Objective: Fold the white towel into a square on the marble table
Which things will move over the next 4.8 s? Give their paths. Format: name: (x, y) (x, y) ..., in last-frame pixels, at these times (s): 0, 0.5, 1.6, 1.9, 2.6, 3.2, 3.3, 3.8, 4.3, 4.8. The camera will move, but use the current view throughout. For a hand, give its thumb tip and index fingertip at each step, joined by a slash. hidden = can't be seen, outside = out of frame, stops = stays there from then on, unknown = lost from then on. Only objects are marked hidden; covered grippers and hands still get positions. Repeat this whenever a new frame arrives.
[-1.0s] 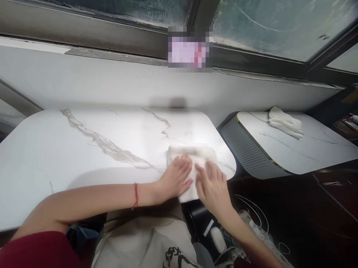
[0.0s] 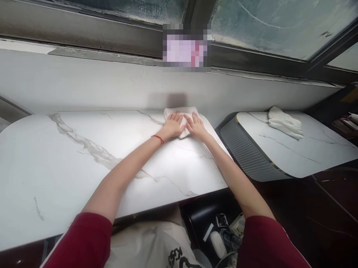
folded white towel: (182, 122) (183, 121) (183, 169) (170, 144) (157, 122) (156, 121) (155, 123) (145, 171) (120, 168) (117, 131)
left hand: (185, 125)/(182, 115) (185, 125)/(182, 115) (185, 177)/(184, 158) (168, 150)/(170, 137) (154, 126)/(155, 116) (153, 125)/(154, 115) (152, 129)/(153, 118) (143, 169)/(137, 166) (120, 159)/(112, 155) (111, 142)/(113, 132)
right hand: (187, 124)/(185, 115) (187, 124)/(186, 116) (188, 177)/(185, 159) (171, 153)/(172, 137) (157, 129)/(159, 116) (156, 128)/(159, 115) (155, 130)/(158, 117) (151, 172)/(149, 165) (128, 170)/(124, 162) (121, 138)/(119, 128)

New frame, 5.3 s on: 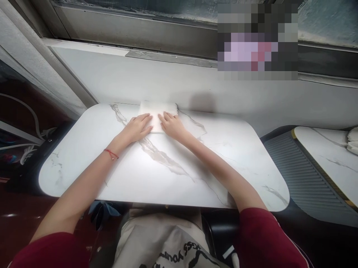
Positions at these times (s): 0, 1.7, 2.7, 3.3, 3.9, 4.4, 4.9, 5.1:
folded white towel: (158, 117) (128, 138) (136, 126) (109, 172) (90, 143) (119, 118) (130, 125) (134, 147)
right hand: (162, 123)/(159, 115) (129, 149)/(127, 144) (136, 138)/(134, 132) (109, 185)/(109, 181) (87, 153)/(87, 149) (117, 125)/(115, 120) (133, 133)/(126, 129) (139, 156)/(132, 151)

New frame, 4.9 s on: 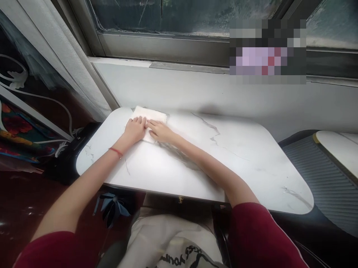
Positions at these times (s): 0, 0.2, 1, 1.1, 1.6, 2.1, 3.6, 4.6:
folded white towel: (149, 124) (153, 143) (162, 159) (166, 151) (178, 120) (180, 119) (214, 176) (226, 137)
left hand: (144, 126)/(145, 119) (148, 144)/(148, 135) (160, 157)/(164, 143) (164, 151)/(168, 138) (179, 120)/(180, 112) (180, 118)/(180, 110) (221, 188)/(221, 166) (233, 142)/(235, 129)
right hand: (151, 131)/(145, 128) (157, 150)/(150, 146) (170, 165)/(164, 153) (172, 158)/(167, 146) (187, 123)/(183, 114) (187, 121)/(184, 113) (232, 182)/(227, 165) (230, 137)/(232, 127)

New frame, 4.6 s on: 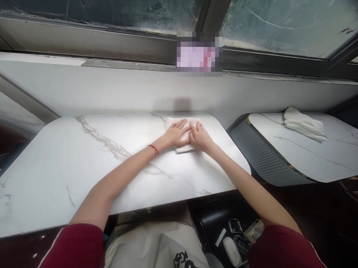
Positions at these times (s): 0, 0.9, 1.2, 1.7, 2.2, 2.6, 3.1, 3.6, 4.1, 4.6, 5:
folded white towel: (185, 135) (188, 121) (188, 121) (206, 153) (207, 167) (186, 137) (178, 122) (178, 122) (179, 154) (167, 168) (156, 147)
left hand: (190, 139)/(190, 126) (194, 122)/(193, 113) (194, 123)/(193, 114) (218, 160)/(215, 142) (214, 177)/(212, 155) (193, 143)/(190, 129) (184, 125)/(183, 115) (183, 125)/(183, 115) (184, 163)/(184, 147) (175, 177)/(172, 158) (162, 154)/(163, 136)
right hand: (188, 134)/(189, 124) (195, 117)/(193, 111) (196, 120)/(194, 112) (219, 153)/(216, 140) (214, 169)/(213, 150) (193, 137)/(191, 126) (186, 121)/(185, 113) (187, 122)/(185, 114) (186, 156)/(185, 145) (172, 167)/(171, 148) (159, 146)/(159, 131)

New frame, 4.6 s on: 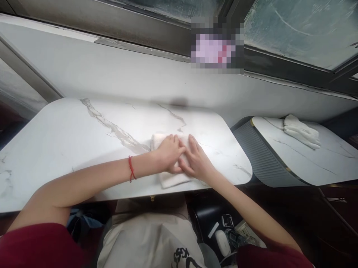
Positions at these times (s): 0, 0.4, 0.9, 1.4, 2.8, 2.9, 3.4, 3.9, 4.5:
folded white towel: (173, 159) (163, 138) (154, 117) (153, 115) (126, 169) (117, 168) (116, 130) (114, 115) (110, 115)
left hand: (182, 168)/(179, 150) (168, 145)/(170, 128) (158, 124)/(158, 111) (157, 122)/(157, 110) (129, 159)/(126, 151) (121, 157)/(118, 148) (117, 123)/(115, 114) (110, 116)/(113, 110) (108, 114)/(112, 109)
right hand: (179, 159)/(179, 140) (166, 137)/(166, 122) (157, 117)/(159, 107) (156, 114)/(158, 104) (134, 172)/(140, 174) (126, 170)/(129, 169) (122, 140)/(118, 129) (117, 127)/(114, 118) (114, 126)/(112, 117)

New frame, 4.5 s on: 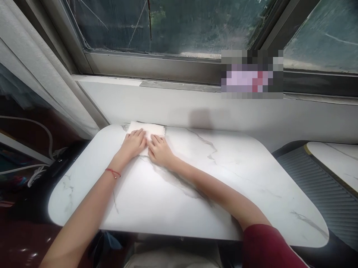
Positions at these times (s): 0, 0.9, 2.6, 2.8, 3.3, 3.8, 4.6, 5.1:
folded white towel: (145, 139) (116, 175) (157, 190) (159, 195) (173, 158) (169, 140) (181, 160) (201, 196)
left hand: (144, 138)/(147, 133) (114, 148)/(109, 151) (166, 170)/(157, 172) (169, 171)/(159, 175) (169, 155)/(171, 151) (164, 145)/(166, 138) (175, 159)/(174, 153) (196, 190)/(192, 183)
right hand: (149, 149)/(146, 141) (111, 196)/(102, 190) (161, 192)/(152, 188) (167, 203)/(159, 196) (176, 162)/(172, 157) (178, 145)/(170, 139) (192, 167)/(182, 158) (204, 193)/(192, 180)

